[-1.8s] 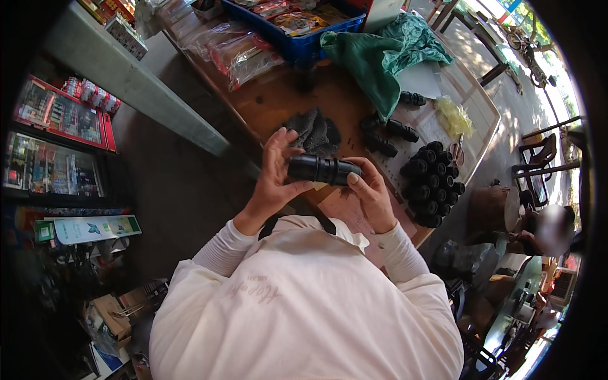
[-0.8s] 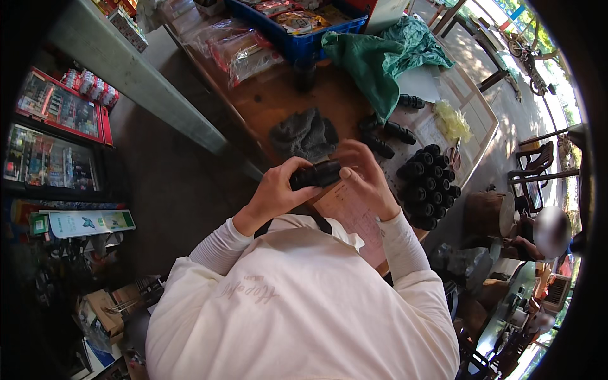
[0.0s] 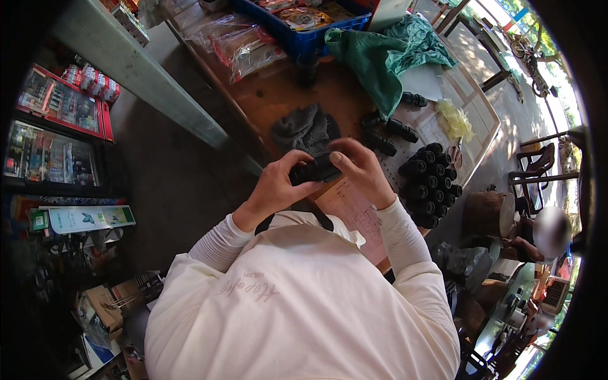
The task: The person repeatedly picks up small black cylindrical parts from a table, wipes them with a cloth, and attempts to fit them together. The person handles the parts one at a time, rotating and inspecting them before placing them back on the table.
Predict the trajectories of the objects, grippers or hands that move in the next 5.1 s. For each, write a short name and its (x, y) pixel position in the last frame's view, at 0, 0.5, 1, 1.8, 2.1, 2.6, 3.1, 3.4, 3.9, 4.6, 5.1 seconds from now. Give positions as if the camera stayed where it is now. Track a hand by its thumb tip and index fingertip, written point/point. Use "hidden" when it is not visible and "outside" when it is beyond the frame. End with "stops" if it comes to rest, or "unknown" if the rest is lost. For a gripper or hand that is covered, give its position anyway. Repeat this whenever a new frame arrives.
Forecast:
black plastic pipe coupling: (310, 171) (308, 169) (306, 168) (299, 192) (308, 188) (304, 193) (314, 188) (315, 188) (319, 183) stops
black coupling screw cap: (329, 165) (328, 163) (326, 159) (330, 174) (334, 169) (336, 180) (338, 184) (341, 185) (341, 178) stops
left hand: (318, 184)/(310, 162) (318, 183)/(309, 159) (316, 183)/(307, 159) (299, 171)/(315, 189) (303, 189)/(320, 178) (301, 206)/(315, 180) (320, 201)/(326, 178) (320, 197)/(329, 179) (322, 195)/(331, 173) stops
right hand: (333, 160)/(332, 137) (334, 158)/(331, 136) (334, 153)/(329, 139) (336, 179)/(328, 158) (347, 184)/(342, 156) (351, 192)/(347, 164) (346, 196)/(336, 177) (352, 196)/(338, 178) (348, 188)/(340, 160) (360, 180)/(361, 160) (354, 180)/(357, 164)

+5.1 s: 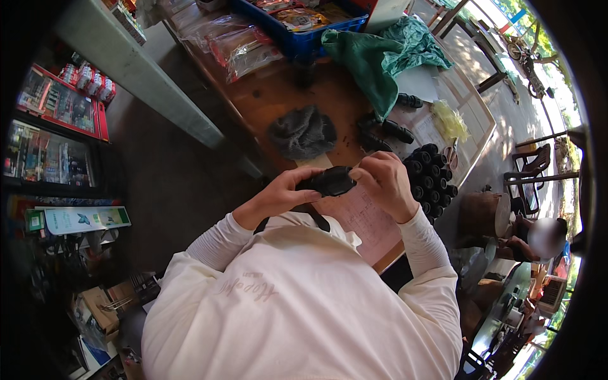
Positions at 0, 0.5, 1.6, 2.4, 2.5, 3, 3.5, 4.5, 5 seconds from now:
black plastic pipe coupling: (319, 182) (321, 185) (326, 193) (381, 220) (384, 225) (397, 203) (399, 183) hidden hidden
black coupling screw cap: (339, 180) (338, 183) (345, 194) (394, 221) (395, 229) (402, 208) hidden hidden hidden
black plastic pipe coupling: (374, 143) (374, 143) (374, 143) (374, 143) (374, 143) (374, 143) (370, 152) (258, 172) (258, 171)
black coupling screw cap: (384, 150) (384, 150) (384, 150) (384, 150) (384, 150) (384, 150) (379, 156) (270, 158) (276, 164)
black coupling screw cap: (367, 141) (367, 141) (367, 141) (367, 141) (367, 141) (367, 141) (339, 152) (244, 193) hidden
left hand: (320, 195)/(330, 174) (317, 196)/(327, 176) (321, 202)/(334, 185) (369, 187)/(381, 176) (375, 190)/(385, 184) (356, 174)/(358, 171) (365, 156)/(373, 143) (259, 177)/(262, 169) (258, 180)/(253, 164)
right hand: (350, 180)/(353, 164) (346, 182)/(352, 173) (347, 195)/(352, 181) (388, 226)/(397, 213) (390, 233)/(400, 222) (396, 214)/(408, 201) (397, 187)/(409, 176) (272, 166)/(273, 130) (270, 157)/(275, 151)

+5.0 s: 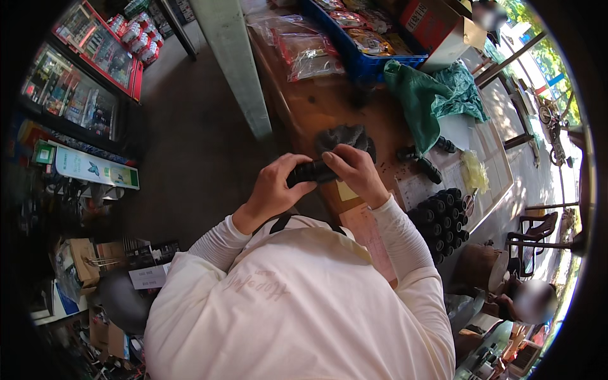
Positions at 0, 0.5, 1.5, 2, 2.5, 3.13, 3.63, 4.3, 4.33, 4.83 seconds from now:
black plastic pipe coupling: (310, 172) (323, 176) (335, 188) (338, 184) (338, 195) (332, 204) (334, 209) (323, 196) (326, 198) (335, 197)
black coupling screw cap: (328, 170) (339, 175) (353, 183) (354, 185) (360, 184) (362, 189) (366, 189) (355, 193) (357, 193) (359, 197)
black coupling screw cap: hidden hidden (317, 197) (318, 202) (319, 207) (317, 210) (323, 214) (309, 204) (311, 205) hidden
left hand: (309, 180)/(307, 164) (321, 174)/(323, 172) (334, 180)/(336, 177) (343, 190)/(337, 181) (340, 191)/(344, 189) (337, 188)/(347, 195) (338, 197)/(351, 197) (329, 187)/(340, 188) (331, 190)/(338, 186) (340, 205)/(344, 192)
right hand: (326, 162)/(329, 158) (340, 169)/(337, 162) (361, 173)/(352, 165) (355, 178)/(352, 173) (373, 192)/(365, 157) (372, 195)/(367, 170) (383, 191)/(372, 171) (372, 194)/(359, 179) (373, 194)/(361, 178) (365, 208)/(366, 183)

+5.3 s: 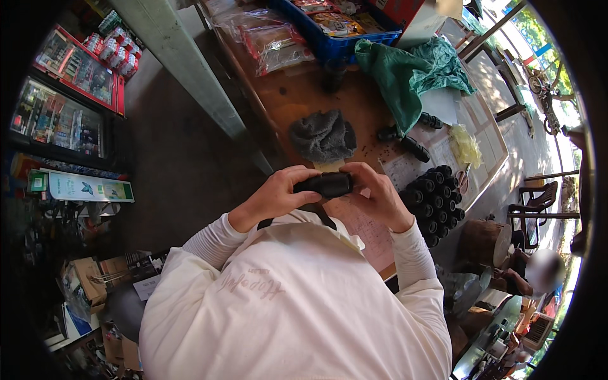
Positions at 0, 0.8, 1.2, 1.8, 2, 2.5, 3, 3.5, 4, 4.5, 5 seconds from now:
black plastic pipe coupling: (313, 185) (319, 186) (321, 186) (320, 185) (323, 191) (326, 194) (324, 195) (326, 192) (324, 178) (322, 161) (327, 185)
black coupling screw cap: (337, 184) (342, 185) (344, 185) (342, 184) (342, 190) (343, 193) (342, 194) (344, 192) (341, 178) (341, 173) (306, 186)
black coupling screw cap: hidden hidden hidden hidden hidden hidden hidden hidden hidden (306, 152) (350, 184)
left hand: (317, 199)/(321, 177) (324, 198)/(327, 178) (324, 198)/(329, 180) (325, 201)/(329, 181) (323, 203)/(328, 184) (325, 205)/(330, 189) (325, 208)/(329, 191) (323, 206)/(330, 186) (324, 187)/(325, 162) (315, 170)/(321, 148) (314, 204)/(320, 171)
right hand: (345, 194)/(343, 172) (350, 192)/(350, 178) (357, 193)/(359, 180) (354, 185)/(353, 182) (351, 187)/(353, 179) (351, 189)/(351, 185) (351, 190)/(353, 183) (354, 191)/(355, 180) (345, 174)/(348, 178) (332, 183)/(338, 157) (344, 191)/(341, 174)

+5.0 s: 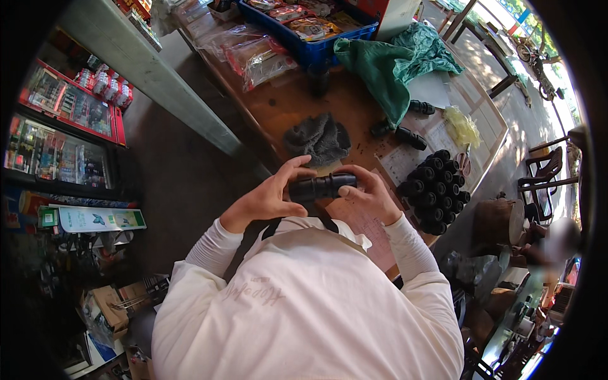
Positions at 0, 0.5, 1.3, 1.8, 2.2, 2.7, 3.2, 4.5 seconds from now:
black plastic pipe coupling: (321, 187) (314, 179) (309, 178) (309, 180) (308, 179) (309, 178) (307, 177) (303, 190)
black coupling screw cap: (344, 183) (331, 175) (328, 172) (327, 176) (326, 174) (329, 172) (327, 171) (336, 186)
left hand: (309, 207)/(313, 174) (318, 192)/(312, 177) (316, 191)/(308, 175) (313, 193)/(308, 172) (309, 193)/(306, 168) (312, 192)/(308, 167) (312, 191)/(307, 165) (309, 205)/(315, 176)
right hand: (338, 191)/(335, 174) (340, 179)/(338, 158) (342, 167)/(335, 152) (332, 166)/(326, 155) (338, 160)/(329, 160) (339, 159)/(332, 149) (341, 160)/(329, 158) (353, 174)/(333, 171)

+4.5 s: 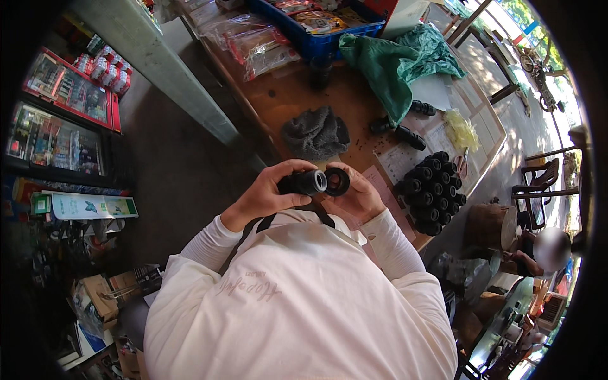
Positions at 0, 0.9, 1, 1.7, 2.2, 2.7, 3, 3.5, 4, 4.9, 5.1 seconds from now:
black plastic pipe coupling: (302, 183) (307, 194) (311, 204) (315, 209) (305, 189) (309, 192) (310, 192) (315, 193) (318, 189) (322, 191) (325, 195)
black coupling screw cap: (335, 181) (332, 171) (331, 177) (327, 181) (329, 184) (334, 188) (336, 188) (338, 190) (341, 187) (342, 188) (345, 194)
left hand: (308, 199)/(314, 170) (311, 211)/(322, 176) (315, 219)/(322, 177) (319, 223)/(326, 182) (310, 205)/(309, 179) (314, 205)/(317, 184) (316, 201)/(320, 186) (320, 205)/(323, 190) (320, 203)/(324, 187) (321, 203)/(323, 174) (322, 207)/(325, 178)
right hand: (354, 170)/(332, 166) (351, 168)/(333, 158) (349, 172)/(331, 162) (344, 173)/(323, 162) (338, 184)/(332, 167) (338, 191)/(337, 174) (339, 191)/(339, 174) (349, 183)/(341, 183) (355, 196)/(352, 172) (353, 190)/(351, 182) (352, 192)/(351, 180)

